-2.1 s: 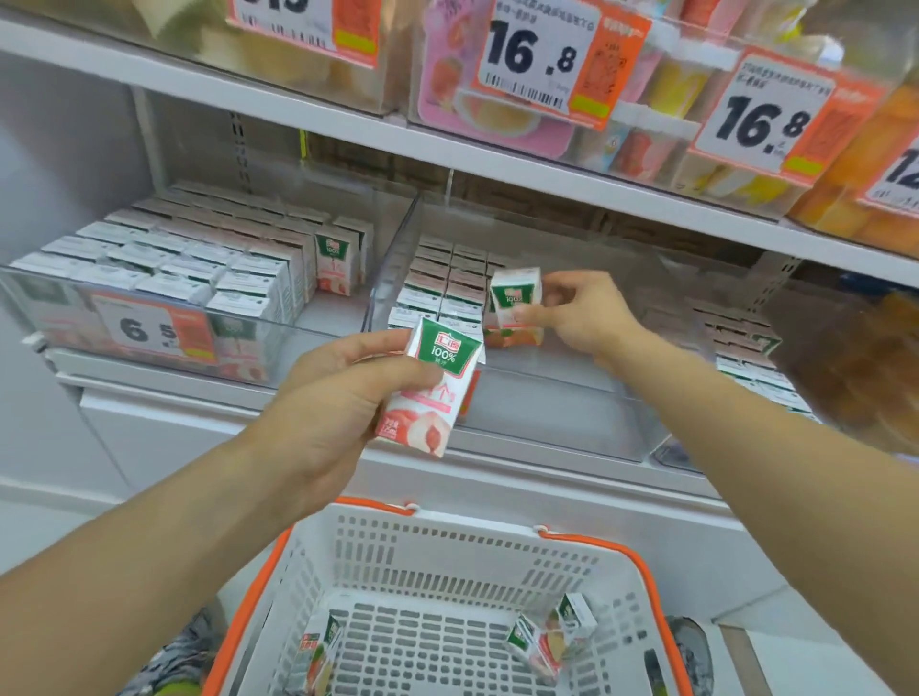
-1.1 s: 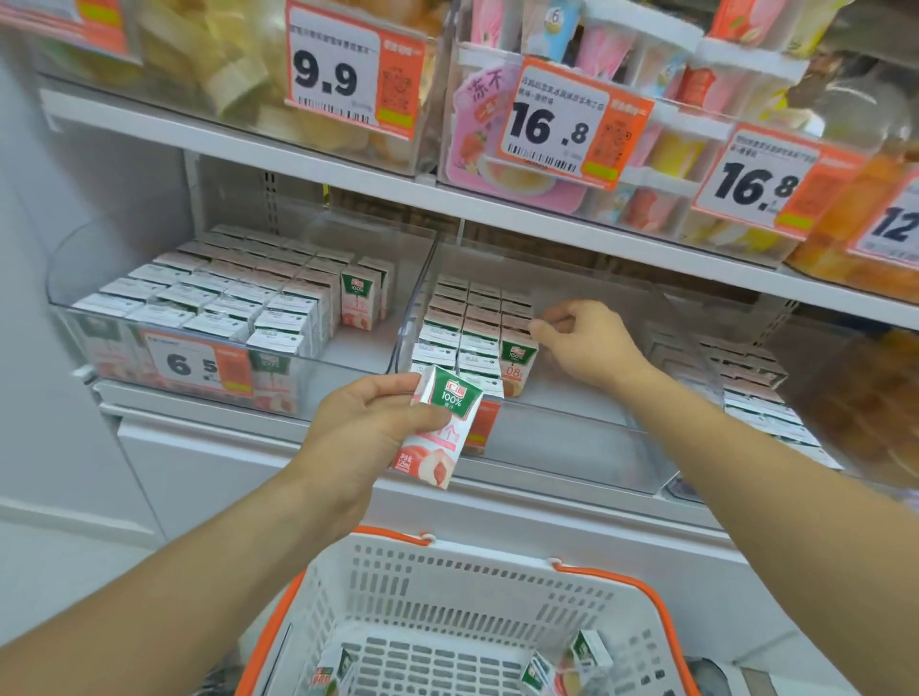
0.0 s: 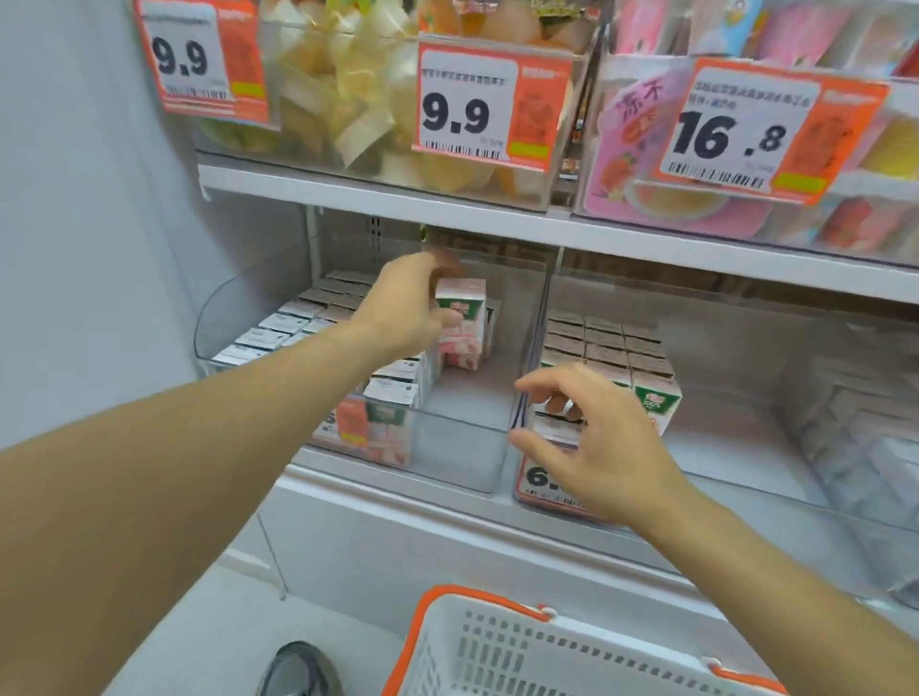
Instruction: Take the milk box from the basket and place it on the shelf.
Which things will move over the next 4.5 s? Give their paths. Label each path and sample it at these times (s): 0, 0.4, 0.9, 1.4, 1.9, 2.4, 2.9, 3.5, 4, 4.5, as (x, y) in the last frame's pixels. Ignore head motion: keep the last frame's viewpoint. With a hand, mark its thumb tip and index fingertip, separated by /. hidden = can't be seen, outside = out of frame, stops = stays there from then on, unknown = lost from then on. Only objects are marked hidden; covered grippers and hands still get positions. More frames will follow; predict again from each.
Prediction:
pink peach drink carton: (461, 319) (462, 349) stops
pink peach drink carton: hidden hidden hidden outside outside outside outside (589, 618) (611, 591) (605, 592)
pink peach drink carton: hidden hidden hidden outside outside outside outside (775, 694) (746, 607) (653, 573)
left hand: (457, 319)/(456, 274) (453, 342)/(467, 309) (481, 397)/(485, 400) outside outside outside outside (595, 579)/(586, 599) (609, 541)/(610, 572) (670, 550)/(611, 551)
right hand: (510, 434)/(513, 390) (513, 438)/(516, 392) (573, 500)/(577, 494) outside outside outside outside (807, 647)/(713, 654) (800, 638)/(729, 616) (717, 598)/(660, 591)

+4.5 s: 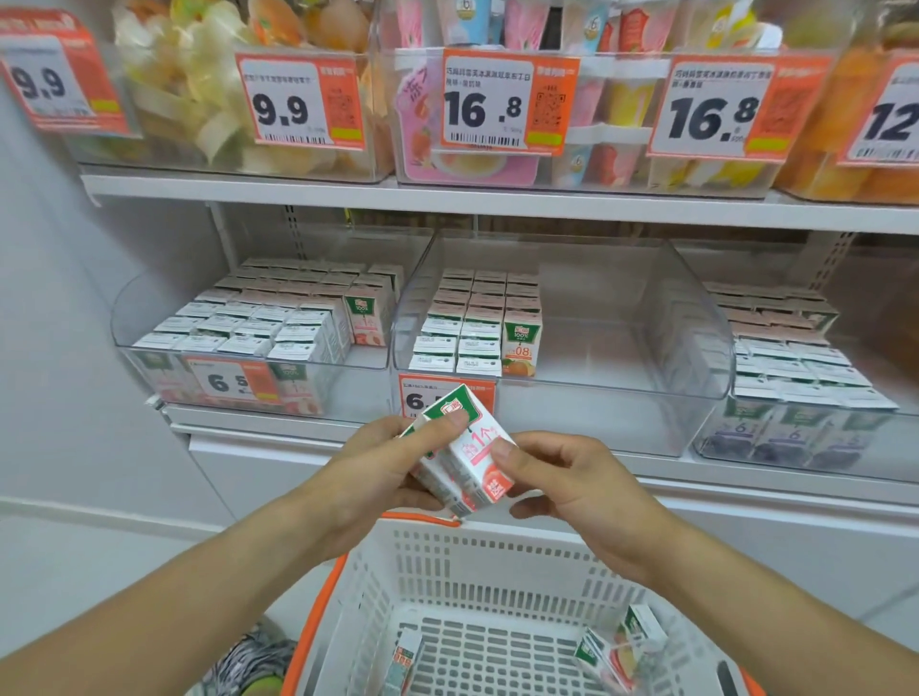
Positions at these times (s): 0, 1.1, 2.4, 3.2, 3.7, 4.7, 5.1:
pink peach drink carton: (444, 466) (292, 277) (357, 314) (352, 308) stops
pink peach drink carton: (471, 445) (308, 297) (353, 341) stops
orange fruit drink carton: (402, 660) (402, 660) (402, 660) (402, 660) (426, 652) outside outside
left hand: (467, 421)/(459, 442) (329, 324)/(304, 237) (358, 338)/(357, 283) (394, 668)/(379, 631) (436, 666)/(423, 660) outside outside
right hand: (495, 447)/(477, 457) (472, 440)/(472, 414) (519, 396)/(506, 383) (463, 636)/(457, 639) outside (465, 695)/(471, 692) outside

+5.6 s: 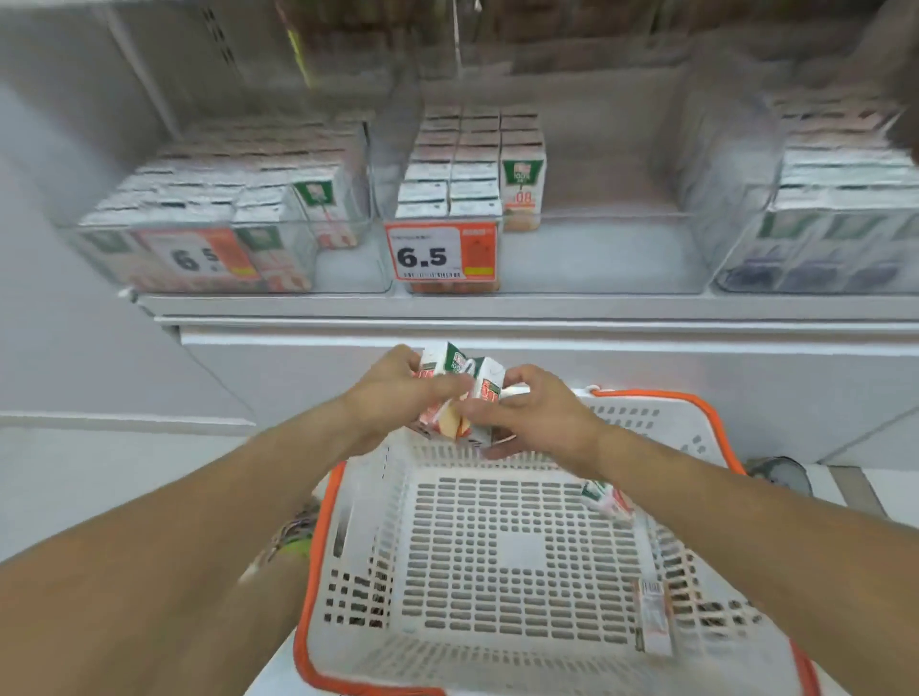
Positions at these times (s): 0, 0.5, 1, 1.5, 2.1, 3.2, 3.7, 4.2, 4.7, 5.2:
orange fruit drink carton: (482, 400) (525, 266) (522, 278) (546, 280) (510, 298) (524, 333) (594, 188) (533, 218) (526, 225) (520, 224)
orange fruit drink carton: (442, 387) (398, 277) (452, 275) (460, 278) (466, 275) (497, 292) (570, 137) (530, 161) (521, 169) (532, 170)
left hand: (471, 385)/(448, 379) (431, 252)/(435, 265) (479, 243)/(493, 261) (459, 222)/(473, 243) (525, 255)/(492, 243) (551, 301)/(511, 244) (499, 190)/(485, 169) (484, 257)/(474, 233) (490, 255)/(474, 233) (576, 294)/(574, 293)
right hand: (461, 409)/(487, 390) (526, 292)/(528, 258) (528, 283)/(512, 259) (552, 284)/(522, 281) (521, 275)/(505, 262) (530, 344)/(508, 253) (575, 208)/(612, 113) (531, 225)/(529, 159) (534, 222)/(537, 173) (678, 290)/(679, 285)

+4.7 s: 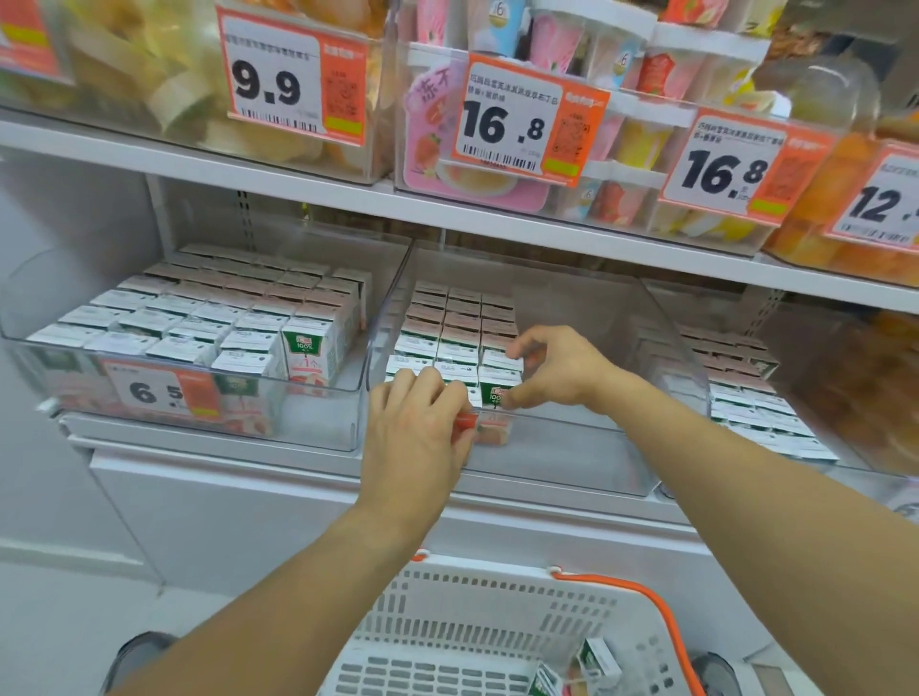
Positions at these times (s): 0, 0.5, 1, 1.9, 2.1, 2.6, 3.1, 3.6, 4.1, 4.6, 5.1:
pink peach drink carton: (547, 682) (547, 682) (562, 693) outside (504, 670) (460, 509) (444, 442) (416, 450) (421, 449) (423, 455) (417, 446)
orange fruit drink carton: (595, 667) (595, 667) (603, 670) outside (566, 679) (571, 469) (533, 373) (528, 368) (507, 409) (500, 430) (500, 431)
left hand: (466, 438)/(457, 421) (547, 499)/(546, 500) outside/(550, 678) outside/(499, 685) (524, 659)/(507, 643) (522, 486)/(495, 457) (491, 403)/(467, 393) (460, 408)/(451, 414) (456, 405)/(450, 407) (466, 417)/(450, 400) (463, 417)/(423, 394)
right hand: (506, 407)/(512, 363) (636, 508)/(638, 506) (593, 689)/(585, 657) outside/(551, 668) (582, 695)/(567, 631) (599, 505)/(566, 444) (504, 379)/(529, 358) (500, 362)/(534, 342) (484, 397)/(508, 369) (505, 391)/(518, 381) (502, 394)/(517, 374)

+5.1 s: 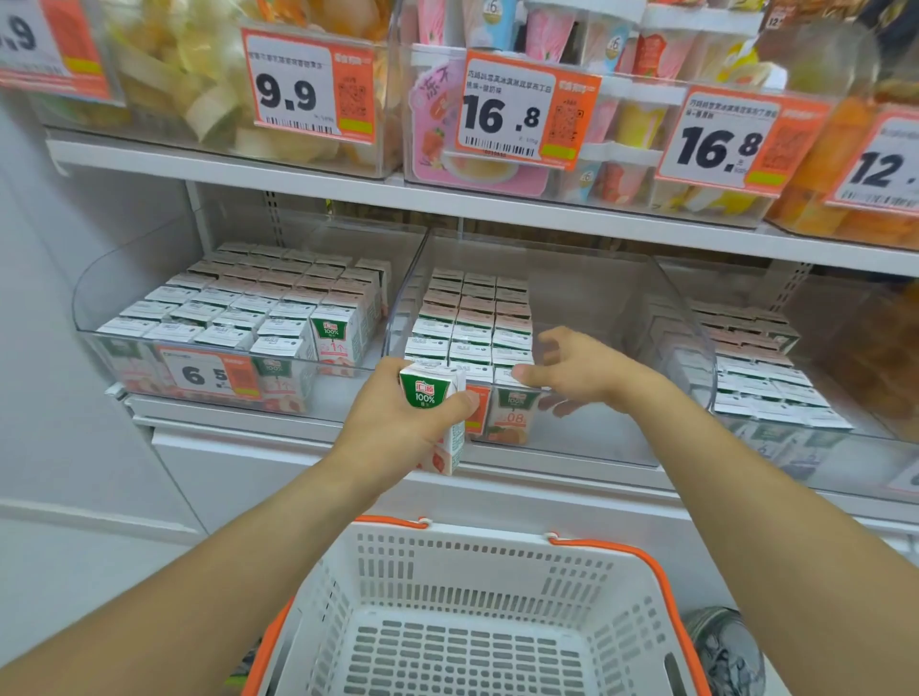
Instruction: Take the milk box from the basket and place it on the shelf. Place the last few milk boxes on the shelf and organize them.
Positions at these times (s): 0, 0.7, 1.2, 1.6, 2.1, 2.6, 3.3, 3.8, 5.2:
pink peach drink carton: (434, 418) (326, 289) (336, 307) (332, 349) (330, 341) stops
pink peach drink carton: outside outside outside outside outside outside outside (494, 570) (313, 374)
left hand: (473, 389)/(436, 369) (232, 298)/(248, 277) (291, 361)/(275, 348) (287, 361)/(274, 346) (323, 410)/(329, 411) outside (522, 673)/outside (496, 566)/(485, 520) (286, 339)/(304, 318)
right hand: (514, 370)/(529, 353) (325, 303)/(332, 253) (320, 301)/(337, 271) (323, 355)/(332, 322) (394, 438)/(388, 440) outside outside/(532, 691) (548, 569)/(541, 541) (341, 354)/(326, 344)

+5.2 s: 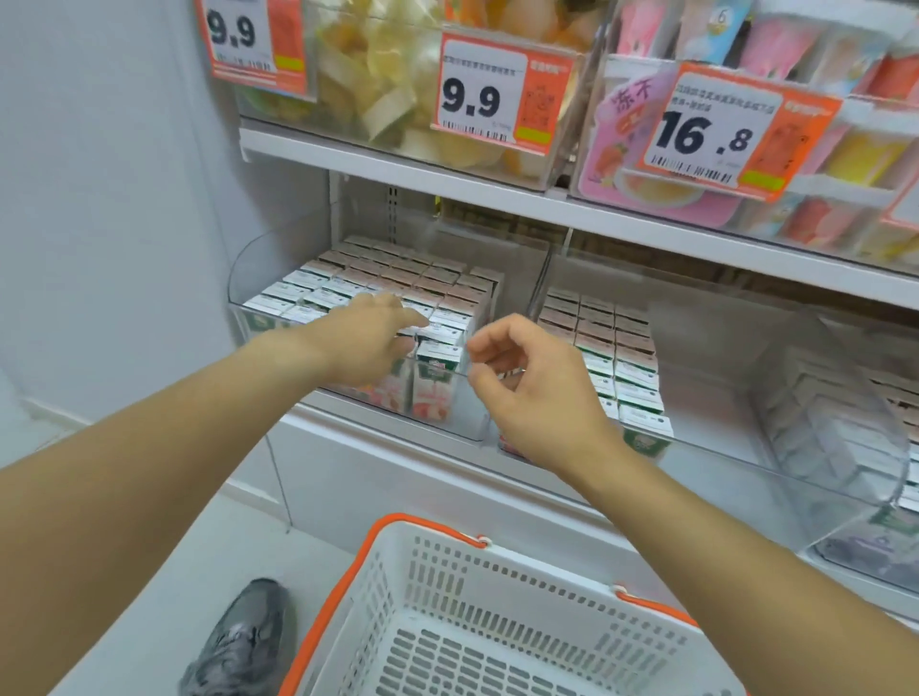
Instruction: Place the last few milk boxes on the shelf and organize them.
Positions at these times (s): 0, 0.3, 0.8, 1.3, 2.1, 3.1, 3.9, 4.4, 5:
left hand: (410, 339)/(426, 320) (387, 314)/(395, 290) (397, 322)/(411, 299) (396, 319)/(411, 295) (396, 319)/(410, 295) (385, 311)/(389, 281) (605, 383)/(607, 353) (634, 377)/(626, 341) outside
right hand: (477, 367)/(465, 355) (456, 339)/(456, 308) (449, 305)/(478, 277) (463, 280)/(474, 265) (456, 287)/(472, 261) (407, 302)/(403, 265) (653, 367)/(649, 335) (693, 367)/(678, 338) outside

